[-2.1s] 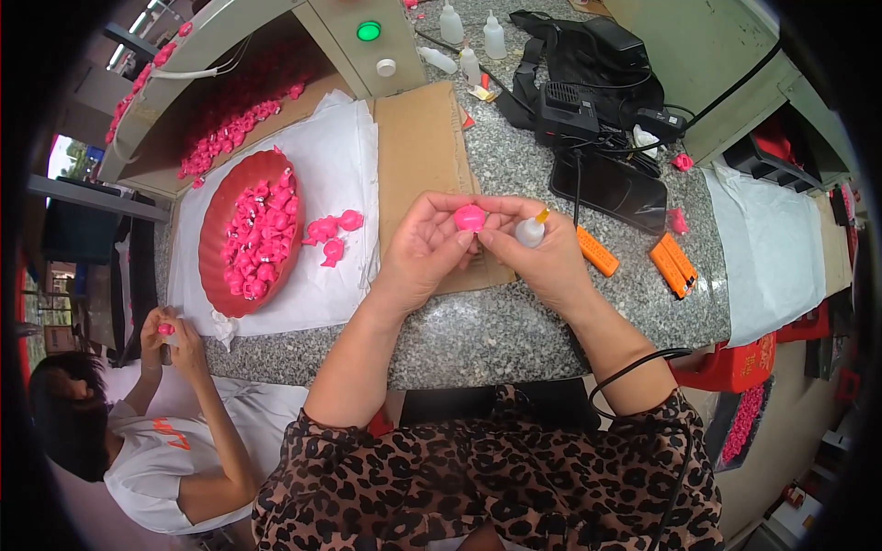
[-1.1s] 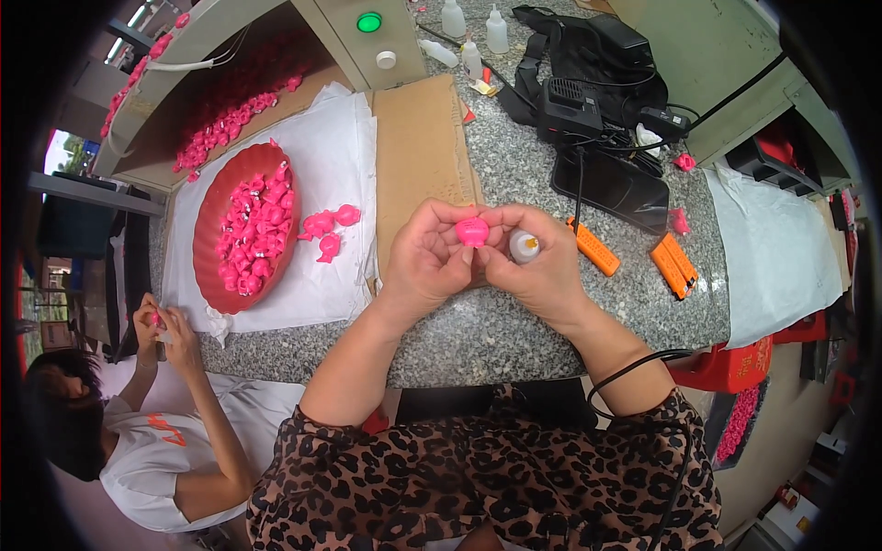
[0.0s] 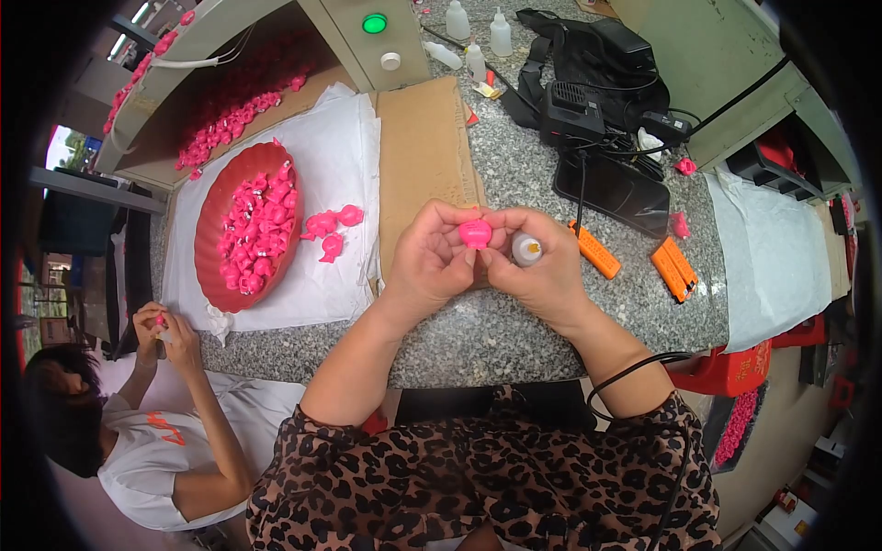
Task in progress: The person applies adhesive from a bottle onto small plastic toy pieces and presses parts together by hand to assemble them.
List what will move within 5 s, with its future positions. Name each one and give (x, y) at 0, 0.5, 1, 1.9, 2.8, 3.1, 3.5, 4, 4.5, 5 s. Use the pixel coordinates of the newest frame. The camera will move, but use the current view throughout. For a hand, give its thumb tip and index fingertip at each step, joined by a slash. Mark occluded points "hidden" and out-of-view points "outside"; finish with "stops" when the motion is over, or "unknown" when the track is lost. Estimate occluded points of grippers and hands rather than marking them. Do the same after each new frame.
translucent glue bottle with yellow tip: (526, 249) hidden hidden hidden (528, 248) (528, 247) (537, 248) (539, 247) (541, 241) (546, 226)
small pink plastic toy piece: (475, 234) (475, 235) (475, 234) (475, 235) (475, 232) (475, 229) (474, 230) (475, 229) (478, 224) (393, 182)
left hand: (482, 250)/(476, 219) (481, 249)/(477, 219) (480, 250)/(478, 220) (480, 250)/(478, 220) (481, 248)/(476, 217) (479, 245)/(477, 213) (474, 246)/(481, 212) (475, 243)/(489, 208) (465, 225)/(494, 212) (405, 189)/(387, 168)

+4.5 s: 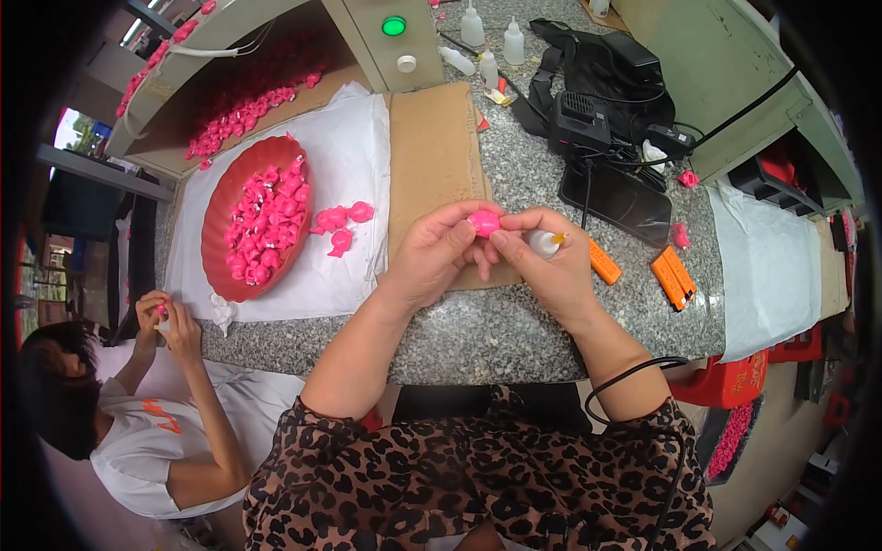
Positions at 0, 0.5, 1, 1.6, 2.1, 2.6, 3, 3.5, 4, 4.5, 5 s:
translucent glue bottle with yellow tip: (544, 242) (549, 228) (556, 220) (571, 238) (564, 233) (552, 218) (542, 224) (539, 221) (535, 223) (534, 232) (532, 214)
small pink plastic toy piece: (484, 223) (401, 180) hidden hidden hidden hidden hidden hidden hidden hidden hidden
small pink plastic toy piece: hidden hidden hidden hidden (324, 71) (476, 204) (486, 225) (485, 220) (481, 227) (478, 240) (467, 229)
left hand: (471, 224)/(500, 213) (414, 188)/(397, 167) (381, 184)/(374, 185) (308, 58)/(300, 60) (328, 69)/(325, 78) (485, 210)/(470, 191) (484, 227)/(483, 211) (495, 236)/(502, 210) (489, 250)/(496, 203) (489, 264)/(495, 214) (478, 247)/(481, 213)
right hand: (502, 240)/(503, 230) (507, 224)/(512, 227) (516, 217)/(520, 221) (532, 239)/(536, 240) (526, 236)/(527, 238) (514, 211)/(503, 204) (508, 218)/(499, 216) (506, 216)/(501, 219) (498, 225)/(493, 227) (494, 239)/(489, 231) (537, 196)/(519, 192)

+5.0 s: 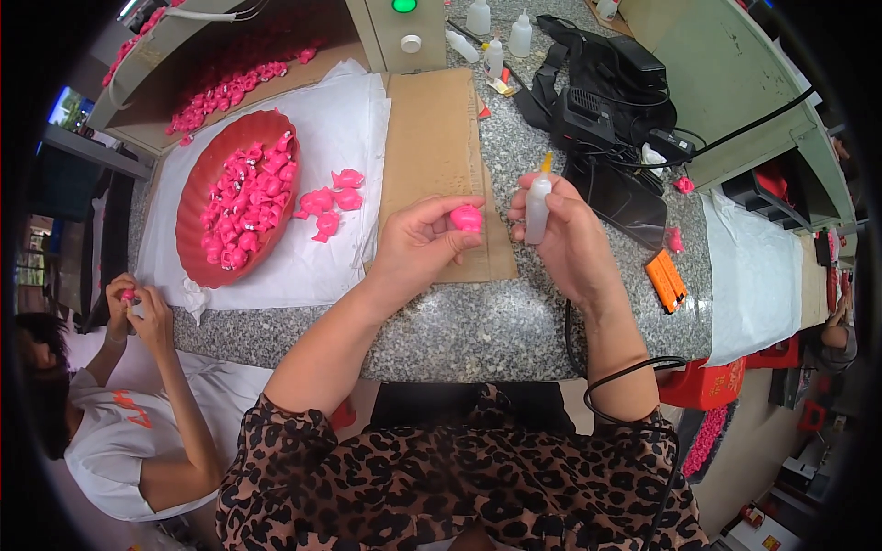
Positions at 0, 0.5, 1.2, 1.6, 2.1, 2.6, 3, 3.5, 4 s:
translucent glue bottle with yellow tip: (537, 208) (551, 196) (552, 212) (547, 214) (545, 219) (545, 220) (550, 213) (547, 216) (530, 210)
small pink plastic toy piece: (467, 219) (463, 215) (460, 212) (459, 211) (460, 214) (460, 213) (458, 212) (458, 212) (435, 191)
left hand: (478, 239)/(483, 203) (475, 234)/(479, 203) (471, 232)/(472, 198) (468, 231)/(470, 198) (472, 234)/(471, 201) (471, 231)/(472, 200) (469, 227)/(472, 198) (470, 229)/(471, 198) (451, 204)/(445, 176)
right hand: (546, 190)/(525, 185) (564, 190)/(550, 171) (559, 209)/(558, 195) (548, 212)/(552, 196) (542, 218)/(550, 202) (541, 219)/(549, 203) (555, 205)/(553, 196) (546, 211)/(548, 199) (522, 199)/(530, 201)

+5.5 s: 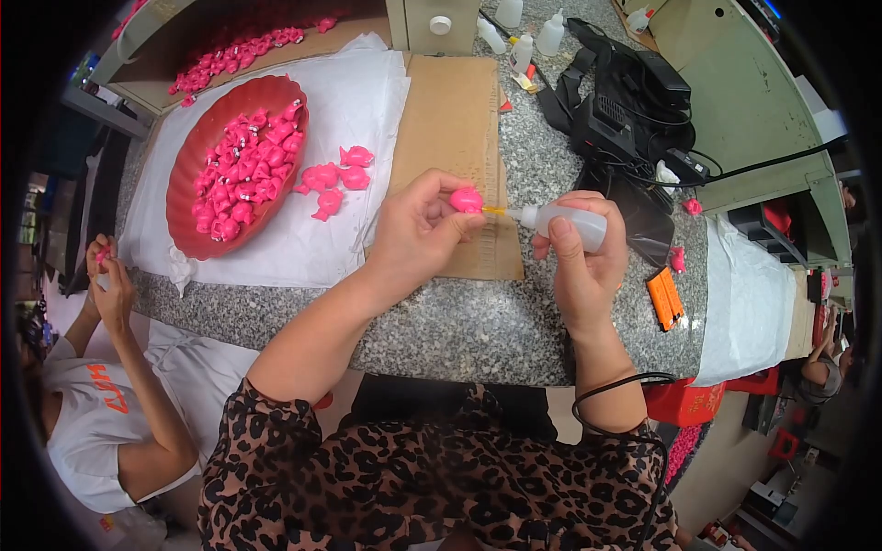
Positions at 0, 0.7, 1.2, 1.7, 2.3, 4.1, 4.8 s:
translucent glue bottle with yellow tip: (562, 225) (552, 236) (573, 223) (563, 228) (582, 221) (565, 223) (591, 211)
right hand: (557, 223)/(568, 210) (530, 242)/(563, 220) (573, 217)/(575, 208) (554, 225)/(567, 213) (570, 223)/(580, 213) (565, 213)/(566, 209) (592, 212)/(596, 197)

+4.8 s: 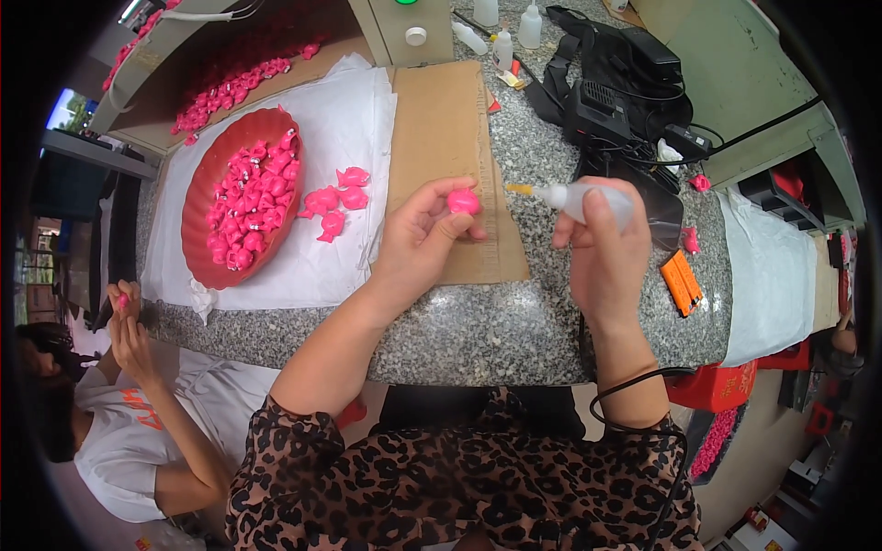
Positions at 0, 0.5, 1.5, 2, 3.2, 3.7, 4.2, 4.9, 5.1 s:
translucent glue bottle with yellow tip: (586, 202) (550, 205) (542, 208) (545, 206) hidden (550, 201) (552, 198) (547, 215) (549, 228)
small pink plastic toy piece: (463, 202) (477, 213) (479, 229) (485, 234) (484, 244) (480, 236) (476, 224) (480, 229) (480, 234)
left hand: (470, 216)/(472, 186) (484, 232)/(490, 197) (490, 249)/(496, 220) (499, 255)/(501, 218) (497, 264)/(501, 228) (497, 256)/(496, 221) (493, 243)/(489, 212) (493, 249)/(490, 215) (495, 254)/(495, 220)
right hand: (585, 203)/(590, 187) (559, 204)/(543, 180) (557, 195)/(537, 190) (561, 194)/(543, 190) unknown

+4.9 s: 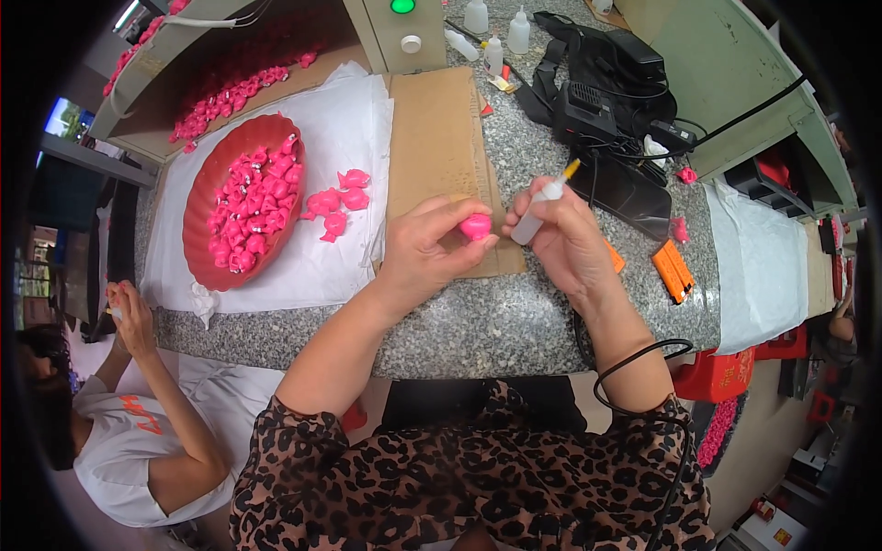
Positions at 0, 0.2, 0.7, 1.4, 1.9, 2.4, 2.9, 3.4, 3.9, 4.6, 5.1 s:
translucent glue bottle with yellow tip: (539, 209) (541, 222) (538, 227) (543, 226) (542, 227) (541, 229) (536, 235) stops
right hand: (538, 196)/(530, 184) (519, 214)/(509, 202) (503, 229)/(493, 208) (508, 233)/(500, 225) (503, 242)/(494, 218) (502, 243)/(493, 218) (499, 250)/(495, 228) stops

